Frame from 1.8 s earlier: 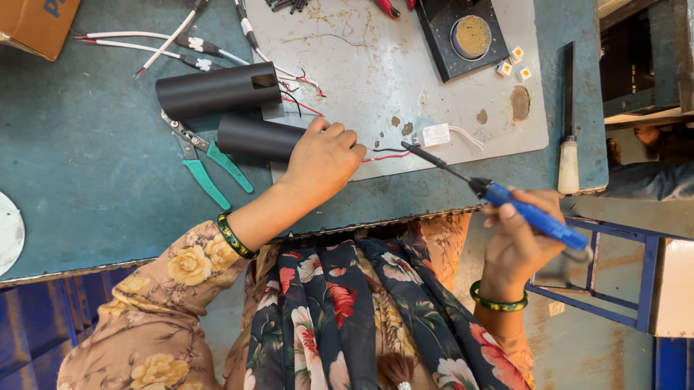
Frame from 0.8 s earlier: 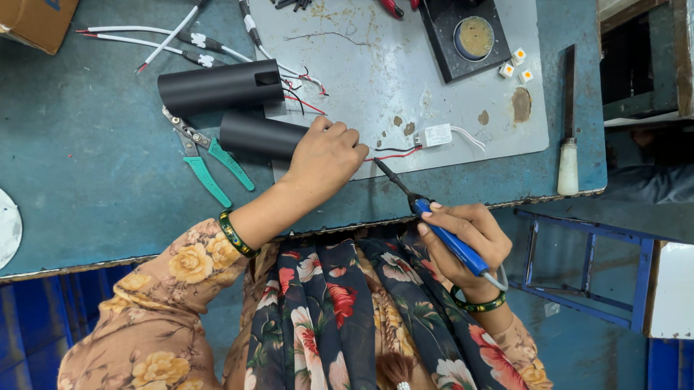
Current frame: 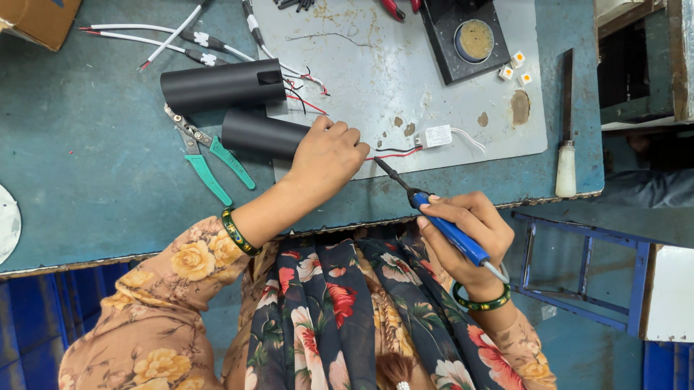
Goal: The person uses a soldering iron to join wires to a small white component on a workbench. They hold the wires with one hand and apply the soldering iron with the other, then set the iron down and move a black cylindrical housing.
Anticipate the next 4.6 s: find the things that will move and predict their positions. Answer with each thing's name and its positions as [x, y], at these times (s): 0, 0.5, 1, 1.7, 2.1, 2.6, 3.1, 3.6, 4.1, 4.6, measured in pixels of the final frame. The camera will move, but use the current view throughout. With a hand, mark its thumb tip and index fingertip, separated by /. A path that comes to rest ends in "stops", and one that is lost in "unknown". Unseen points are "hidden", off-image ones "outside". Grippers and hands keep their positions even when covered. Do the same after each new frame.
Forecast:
right hand: [422, 216]/[428, 206] [433, 214]/[443, 204] [421, 213]/[430, 199] [420, 210]/[428, 195] [422, 209]/[431, 194] [430, 218]/[443, 206] [420, 215]/[432, 204] [420, 207]/[428, 192] [432, 206]/[445, 193] [438, 212]/[451, 203]

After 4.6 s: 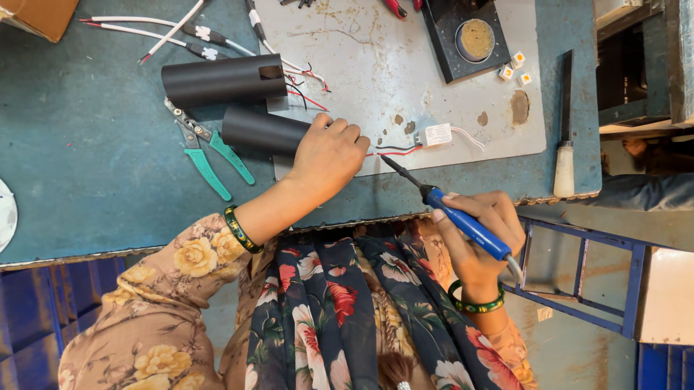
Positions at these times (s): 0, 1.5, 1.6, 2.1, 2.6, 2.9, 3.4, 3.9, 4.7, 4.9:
blue soldering iron: [444, 204] [448, 200] [447, 200] [436, 190] [439, 179] [440, 179] [441, 183] [451, 179] [439, 179] [439, 179]
right hand: [438, 211]/[452, 202] [442, 206]/[456, 194] [441, 205]/[455, 193] [427, 192]/[440, 180] [431, 182]/[441, 171] [432, 182]/[440, 169] [434, 186]/[442, 173] [446, 182]/[456, 170] [433, 183]/[441, 170] [432, 183]/[440, 171]

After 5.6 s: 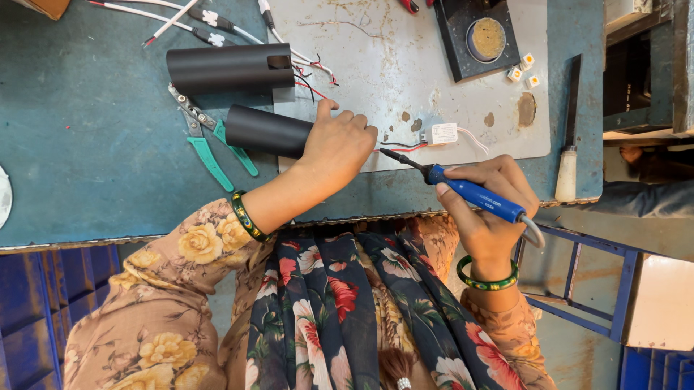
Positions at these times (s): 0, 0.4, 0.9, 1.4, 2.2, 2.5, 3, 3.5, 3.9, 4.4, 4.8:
blue soldering iron: [450, 182] [446, 182] [443, 183] [442, 182] [447, 178] [455, 167] [430, 197] [447, 183] [444, 186] [434, 199] [451, 196]
right hand: [443, 184]/[452, 172] [440, 185]/[449, 173] [436, 186]/[445, 174] [436, 185]/[445, 172] [443, 183]/[450, 170] [453, 169]/[458, 160] [422, 200]/[433, 190] [443, 187]/[452, 173] [441, 190]/[450, 177] [428, 203]/[438, 193] [446, 202]/[459, 190]

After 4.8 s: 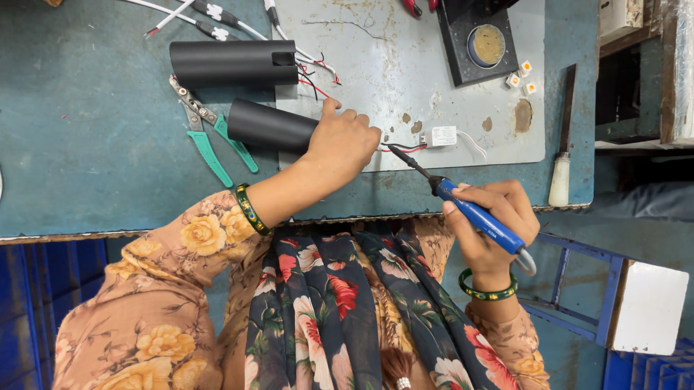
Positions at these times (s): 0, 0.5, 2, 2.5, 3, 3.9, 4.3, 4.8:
blue soldering iron: [454, 196] [500, 198] [683, 333] [660, 285] [663, 284] [572, 249] [474, 211] [469, 205]
metal file with white handle: [565, 138] [565, 138] [580, 143] [466, 66] [421, 66] [413, 82] stops
black cylindrical housing: [282, 129] [286, 129] [324, 125] [324, 125] [324, 125] [324, 125] [305, 132] [301, 129]
left hand: [360, 143]/[364, 145] [360, 146]/[363, 145] [568, 192]/[571, 199] [457, 114]/[478, 131] [418, 126]/[429, 138] [384, 159]/[393, 142] [378, 151]/[376, 153] [372, 149]/[373, 152]
right hand: [448, 202]/[462, 190] [495, 203]/[512, 197] [680, 337]/outside [654, 300]/[651, 295] [655, 298]/[663, 292] [571, 252]/[584, 258] [465, 217]/[485, 208] [460, 207]/[481, 200]

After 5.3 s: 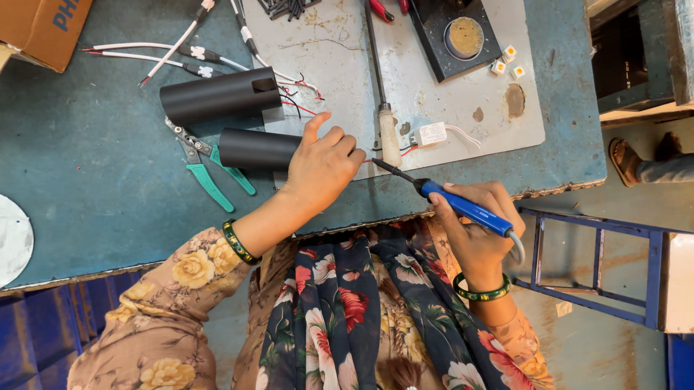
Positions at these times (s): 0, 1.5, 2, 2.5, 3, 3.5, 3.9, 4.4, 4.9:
blue soldering iron: [441, 195] [438, 193] [433, 191] [421, 193] [438, 196] [428, 195] [420, 193] stops
right hand: [435, 193]/[453, 187] [435, 197]/[447, 187] [429, 194]/[441, 182] [414, 195]/[422, 183] [434, 197]/[445, 187] [424, 199]/[434, 186] [414, 196]/[422, 184] stops

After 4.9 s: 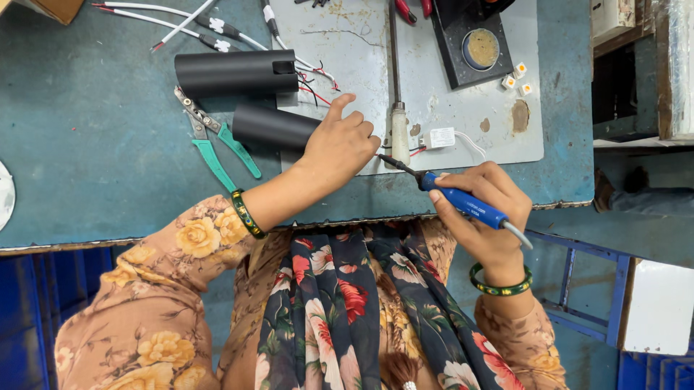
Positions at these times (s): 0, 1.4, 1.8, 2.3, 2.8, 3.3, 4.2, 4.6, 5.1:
blue soldering iron: [440, 187] [446, 185] [446, 181] [437, 191] [434, 194] [428, 198] [444, 191] [440, 189] [452, 183]
right hand: [435, 190]/[444, 178] [442, 185]/[453, 175] [443, 181]/[454, 171] [431, 194]/[441, 183] [429, 195]/[438, 186] [424, 201]/[433, 191] [442, 194]/[454, 184] [437, 192]/[448, 181] [450, 183]/[460, 178]

